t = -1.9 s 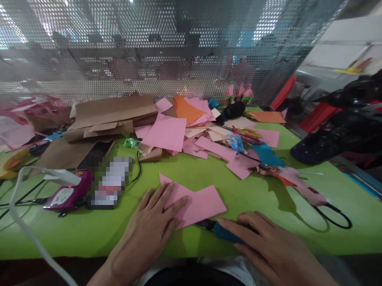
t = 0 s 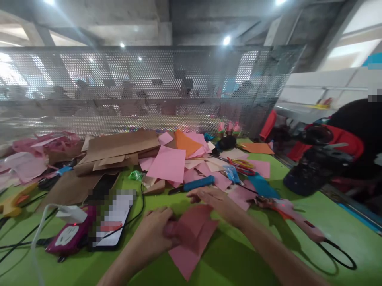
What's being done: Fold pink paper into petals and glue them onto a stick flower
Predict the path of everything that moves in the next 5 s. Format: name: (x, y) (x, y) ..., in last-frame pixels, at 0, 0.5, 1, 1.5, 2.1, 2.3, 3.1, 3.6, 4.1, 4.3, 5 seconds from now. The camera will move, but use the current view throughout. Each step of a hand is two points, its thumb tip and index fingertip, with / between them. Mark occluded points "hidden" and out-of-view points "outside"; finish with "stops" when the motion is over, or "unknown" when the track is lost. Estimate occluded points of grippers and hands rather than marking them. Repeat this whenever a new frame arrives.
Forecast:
pink square paper sheet: (191, 249) (184, 221) (186, 224) (189, 197) (195, 216) (196, 224) (182, 196) (180, 195) (178, 192) (180, 192) (194, 209)
pink paper strip: (193, 222) (205, 166) (193, 171) stops
left hand: (174, 236)/(174, 228) (176, 202)/(172, 207) (176, 206)/(174, 206) (184, 184)/(184, 187) (196, 196)/(194, 199) (204, 210)/(201, 211) (179, 184)/(178, 182) (169, 179)/(176, 181) (166, 177)/(178, 179) (177, 184)/(177, 180) (179, 209)/(174, 183)
right hand: (197, 191)/(187, 193) (215, 170)/(211, 167) (196, 201)/(198, 204) (205, 184)/(206, 190) (204, 185)/(201, 185) (196, 197)/(196, 196) (192, 207)/(189, 187) (190, 210)/(187, 189) (194, 202)/(190, 185) (199, 190)/(194, 183) (211, 203)/(204, 198)

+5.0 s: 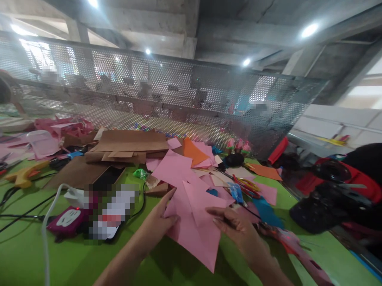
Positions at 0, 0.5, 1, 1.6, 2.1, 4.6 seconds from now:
pink square paper sheet: (195, 221) (194, 252) (193, 247) (192, 254) (189, 238) (187, 241)
left hand: (181, 217)/(178, 189) (161, 251)/(176, 223) outside/(185, 268) outside/(185, 261) (164, 243)/(165, 231) (160, 244)/(173, 233)
right hand: (213, 218)/(206, 211) (217, 257)/(205, 240) (229, 255)/(211, 240) (229, 270)/(212, 263) (211, 234)/(208, 232) (211, 239)/(199, 224)

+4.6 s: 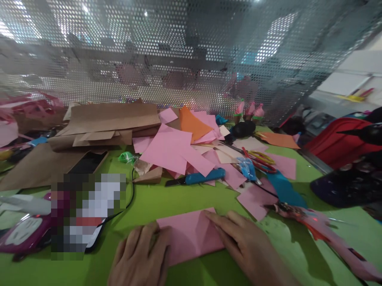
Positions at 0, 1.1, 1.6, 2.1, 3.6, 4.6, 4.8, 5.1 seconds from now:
pink square paper sheet: (190, 235) (191, 232) (172, 229) (165, 206) (172, 225) (199, 258) (199, 258) (194, 236)
left hand: (157, 243)/(172, 227) (171, 281)/(193, 253) outside/(171, 251) (164, 261)/(169, 223) (156, 254)/(155, 216) outside/(193, 251) outside/(192, 258) (168, 253)/(179, 252)
right hand: (220, 228)/(204, 211) outside/(209, 256) outside/(199, 252) (200, 266)/(198, 219) (195, 257)/(182, 231) (231, 256)/(227, 262) (234, 257)/(226, 261) (223, 241)/(222, 249)

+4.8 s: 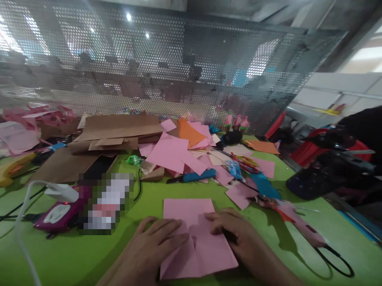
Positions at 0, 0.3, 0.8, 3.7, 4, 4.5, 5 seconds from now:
pink square paper sheet: (195, 237) (191, 218) stops
left hand: (169, 279)/(189, 235) (170, 231)/(179, 231) (166, 217)/(166, 195) (164, 227)/(172, 218) (166, 222)/(174, 214) (168, 228)/(186, 214) (173, 244)/(192, 224)
right hand: (222, 235)/(216, 237) (213, 221)/(213, 229) (214, 216)/(212, 202) (215, 219)/(206, 215) stops

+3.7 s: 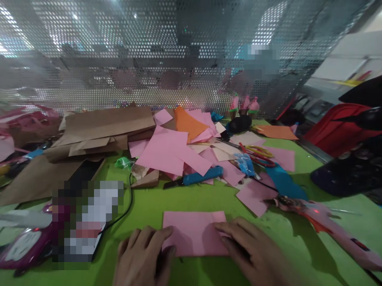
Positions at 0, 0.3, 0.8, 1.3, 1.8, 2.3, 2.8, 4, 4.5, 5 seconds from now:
pink square paper sheet: (195, 233) (195, 232) (199, 232) (195, 232) (197, 235) (202, 236) (196, 238) (200, 206) (197, 196) (194, 196)
left hand: (162, 245)/(171, 232) (163, 241)/(173, 229) (166, 250)/(187, 230) (173, 268)/(196, 245) (179, 283)/(196, 251) outside/(172, 267) outside/(196, 263) (159, 194)/(158, 169) (187, 210)/(194, 186) unknown
right hand: (225, 234)/(212, 227) (225, 233)/(213, 226) (225, 234)/(212, 225) (227, 235)/(212, 225) outside/(188, 266) outside/(217, 263) outside/(212, 268) (212, 202)/(215, 201) (218, 188)/(212, 189) (218, 194)/(201, 175)

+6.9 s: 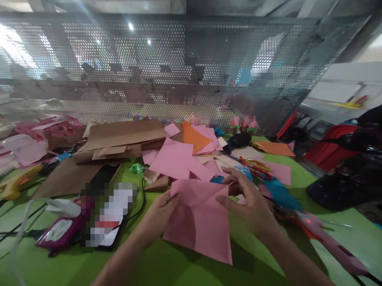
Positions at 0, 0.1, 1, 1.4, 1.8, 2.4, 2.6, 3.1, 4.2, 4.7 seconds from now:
pink square paper sheet: (199, 216) (200, 221) (216, 218) (212, 230) (219, 215) (218, 231) (221, 231) (226, 214) (213, 195) (211, 190)
left hand: (186, 193)/(188, 199) (188, 197)/(190, 201) (185, 217)/(195, 202) (204, 211)/(204, 219) (209, 200)/(205, 209) (209, 214)/(204, 222) (213, 216)/(206, 223) (203, 207)/(199, 220) (193, 196)/(193, 201) (187, 191)/(190, 195)
right hand: (218, 194)/(221, 172) (215, 197)/(214, 192) (232, 194)/(229, 195) (228, 200)/(225, 200) (225, 196)/(218, 187) (220, 193)/(226, 198) (225, 188)/(231, 197) (229, 187)/(228, 188) (234, 181)/(232, 171) (226, 184)/(223, 185)

